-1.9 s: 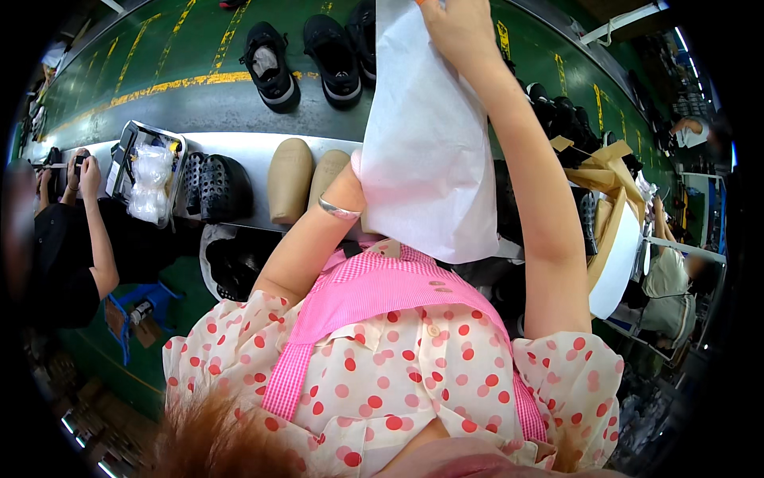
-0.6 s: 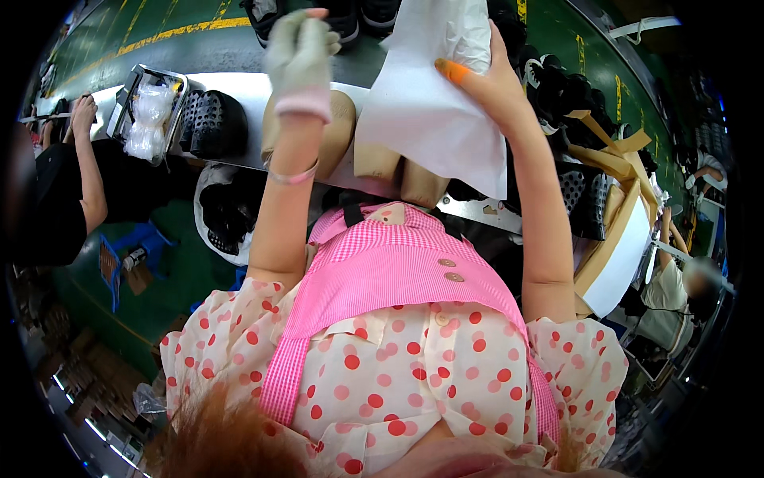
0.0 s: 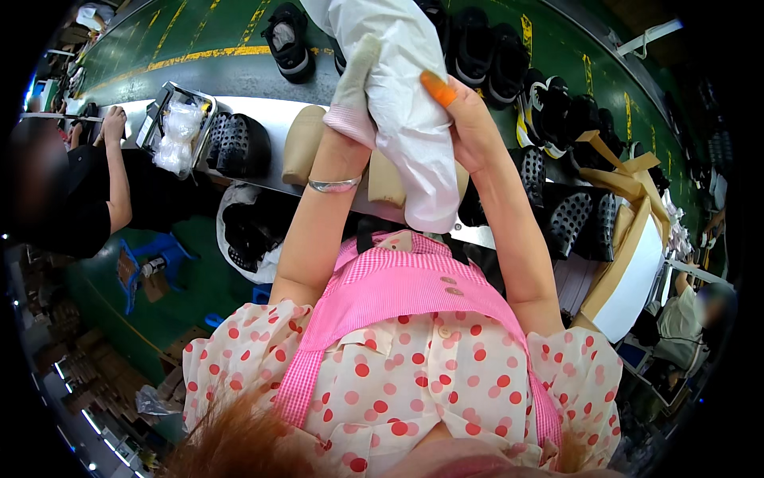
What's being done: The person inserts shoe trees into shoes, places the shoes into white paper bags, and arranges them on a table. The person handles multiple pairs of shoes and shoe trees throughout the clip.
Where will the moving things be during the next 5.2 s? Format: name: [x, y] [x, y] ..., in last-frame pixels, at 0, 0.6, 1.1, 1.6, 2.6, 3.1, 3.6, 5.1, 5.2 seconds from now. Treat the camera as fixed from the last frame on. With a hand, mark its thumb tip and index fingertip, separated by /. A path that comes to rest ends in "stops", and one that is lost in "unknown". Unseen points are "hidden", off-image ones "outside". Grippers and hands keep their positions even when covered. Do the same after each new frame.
white wrapping paper: [403, 102] [358, 60] outside outside [237, 10] [344, 39] [398, 74] [301, 26] [300, 26]
left hand: [367, 38]/[393, 37] [280, 14]/[309, 15] outside outside [213, 8]/[231, 1] [338, 40]/[354, 29] [397, 90]/[378, 72] [298, 18]/[296, 14] [296, 19]/[296, 14]
right hand: [430, 77]/[410, 71] [385, 30]/[378, 44] outside outside outside [415, 35]/[407, 38] [425, 137]/[450, 93] [303, 38]/[311, 33] [303, 34]/[309, 29]

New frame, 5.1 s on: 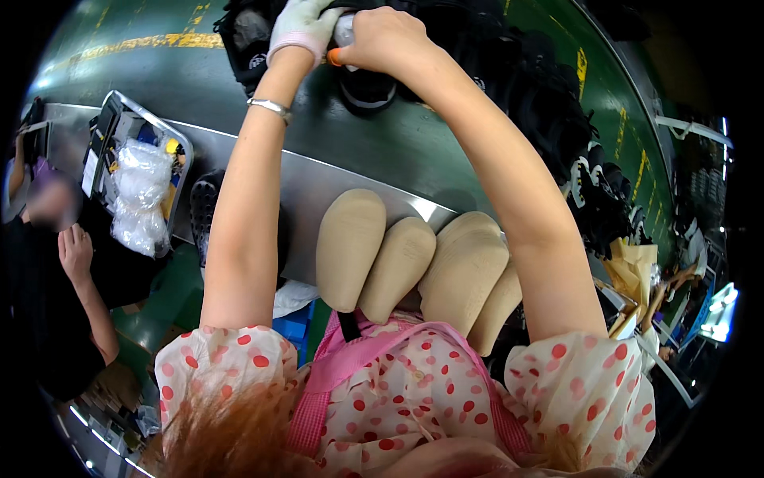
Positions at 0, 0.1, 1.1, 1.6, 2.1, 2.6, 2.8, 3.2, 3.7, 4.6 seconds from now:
black sneaker: [365, 72] [361, 69] [183, 31] stops
black sneaker: hidden hidden [440, 20] [508, 92] [560, 169] [528, 161] [528, 159] [528, 162] [526, 162] [527, 170]
black sneaker: [587, 239] [587, 239] [587, 239] [587, 239] [587, 239] [607, 197] [594, 187] [584, 188] [574, 182] [557, 183]
black, white and yellow sneaker: hidden hidden [566, 188] [586, 207] [618, 234] [604, 224] stops
black, white and yellow sneaker: hidden hidden [605, 197] [620, 221] [643, 242] hidden hidden hidden hidden hidden
left hand: [337, 10]/outside [335, 11]/outside [456, 46]/[431, 34] [495, 106]/[477, 84] [535, 144]/[536, 108] [523, 108]/[517, 107] [525, 105]/[517, 108] [526, 104]/[518, 110] [525, 102]/[518, 109] [420, 183]/[422, 178]
right hand: [348, 58]/[359, 47] [351, 52]/[359, 41] [571, 211]/[581, 217] [595, 220]/[600, 220] [635, 220]/[640, 216] [568, 144]/[563, 130] [556, 130]/[551, 128] [542, 123]/[541, 119] [543, 119]/[538, 119] [426, 238]/[430, 225]

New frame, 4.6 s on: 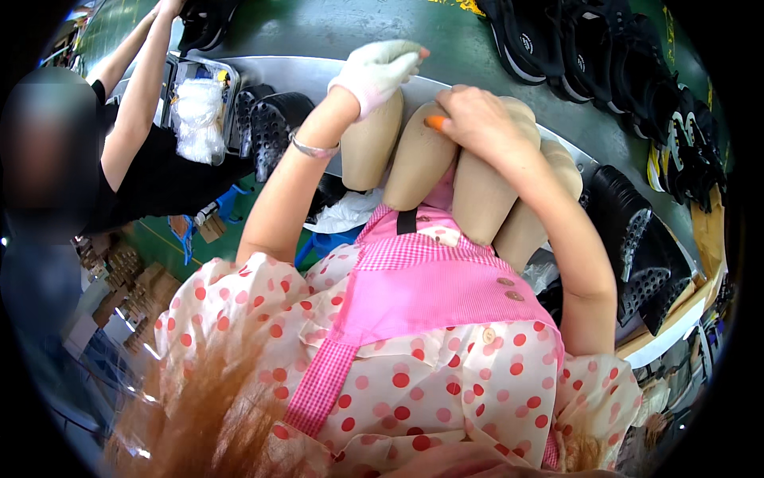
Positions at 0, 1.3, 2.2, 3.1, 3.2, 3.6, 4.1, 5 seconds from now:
white wrapping paper: hidden hidden [667, 327] [465, 126] [481, 118] [441, 361] [453, 199] [429, 201]
tan cardboard shoe tree: [420, 155] [434, 90] [614, 274] [446, 262] outside [416, 24] [446, 29] [501, 44]
left hand: [415, 57]/[425, 57] [344, 11]/[386, 35] [618, 240]/[624, 203] [462, 77]/[490, 57] [469, 93]/[499, 70] [382, 6]/outside [416, 160]/[447, 135] [433, 162]/[460, 133]
right hand: [442, 119]/[448, 108] [473, 63]/[477, 46] [679, 337]/[684, 338] [559, 81]/[628, 13] [571, 77]/[617, 38] [455, 404]/[441, 409] [563, 36]/outside [472, 150]/[534, 80]

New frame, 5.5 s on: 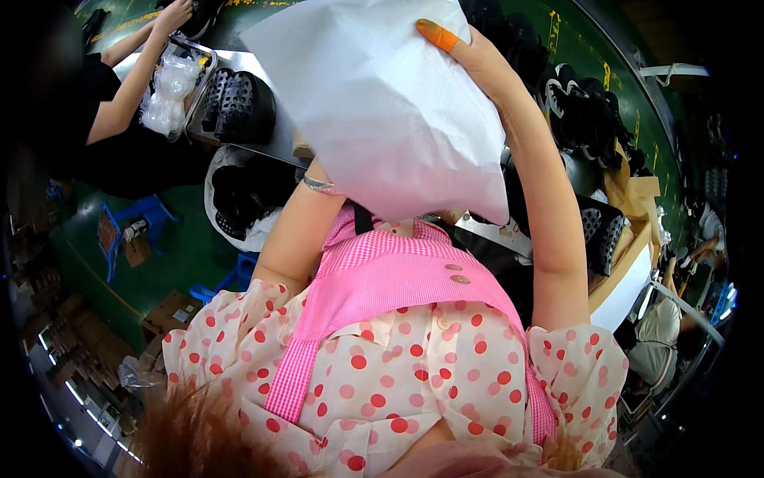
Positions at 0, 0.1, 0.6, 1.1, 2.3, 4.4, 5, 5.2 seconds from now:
white wrapping paper: [388, 108] [400, 101] [434, 128] [416, 132] [406, 29] [337, 43] [366, 9] [356, 4]
black sneaker: [397, 7] [397, 7] [397, 7] [397, 7] [397, 7] [397, 7] [358, 12] [361, 12]
left hand: [371, 93]/[390, 84] [359, 81]/[377, 75] [462, 17]/[467, 11] [377, 5]/[411, 5] [350, 8]/outside [300, 7]/[322, 1] outside outside
right hand: [417, 33]/[423, 34] [438, 27]/[432, 30] outside [477, 27]/[430, 26] [442, 63]/[460, 41] [390, 58]/[402, 42] [378, 13]/[409, 13] [365, 8]/[394, 0]

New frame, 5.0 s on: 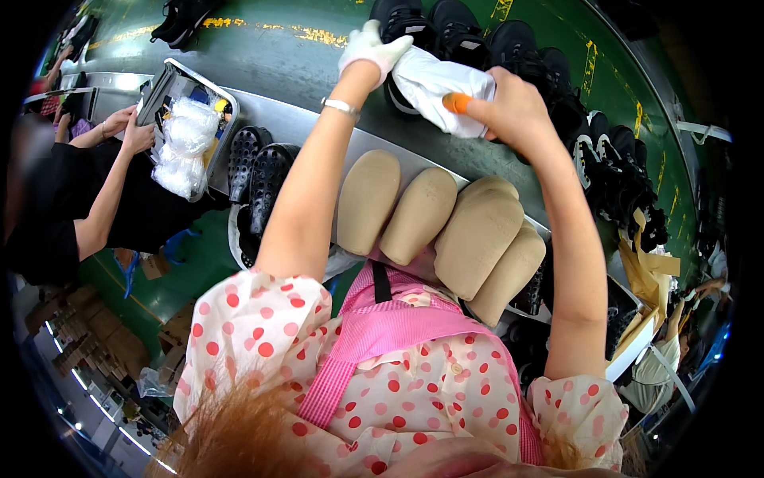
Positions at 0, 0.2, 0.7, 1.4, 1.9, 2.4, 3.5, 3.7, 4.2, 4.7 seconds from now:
white wrapping paper: [439, 88] [424, 69] [398, 39] hidden hidden hidden hidden [312, 2] stops
white wrapping paper: [622, 362] [622, 362] [622, 362] [622, 362] [622, 362] [622, 362] [622, 362] [622, 362] [619, 355] [662, 340]
tan cardboard shoe tree: [418, 216] [418, 216] [418, 216] [418, 216] [418, 216] [425, 219] [498, 235] [536, 290] [565, 287] [586, 295]
black sneaker: [402, 42] [404, 41] [405, 67] [400, 77] [400, 54] [317, 10] stops
left hand: [407, 38]/[378, 23] [397, 31]/[390, 20] [388, 24]/[385, 14] [374, 28]/[365, 20] [386, 23]/[389, 28] [429, 83]/[428, 88] [448, 134]/[447, 143] [520, 261]/[519, 242] [562, 278]/[565, 262] [592, 281]/[588, 263]
right hand: [457, 103]/[487, 96] [434, 78]/[467, 67] [393, 44]/[413, 35] [390, 28]/[395, 32] [399, 82]/[404, 70] [437, 186]/[452, 166] [518, 212]/[522, 191] [579, 289]/[593, 263] [615, 350]/[616, 349] [696, 329]/[709, 323]

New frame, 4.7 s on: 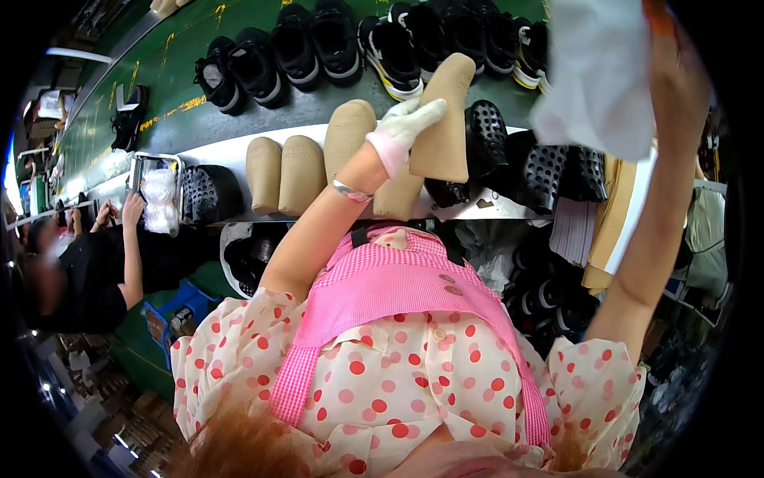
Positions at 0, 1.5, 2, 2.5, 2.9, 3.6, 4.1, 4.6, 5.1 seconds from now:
white wrapping paper: [597, 78] [297, 157] [314, 126] [269, 113] [322, 86] [306, 137] [301, 152] [282, 156] [286, 161]
right hand: [640, 33]/[638, 6] [319, 156]/[339, 94] [331, 142]/[352, 75] [318, 129]/[354, 71] [354, 119]/[393, 67] [337, 117]/[341, 103] [331, 101]/[322, 108] [319, 126]/[319, 114] [315, 114]/[306, 137]

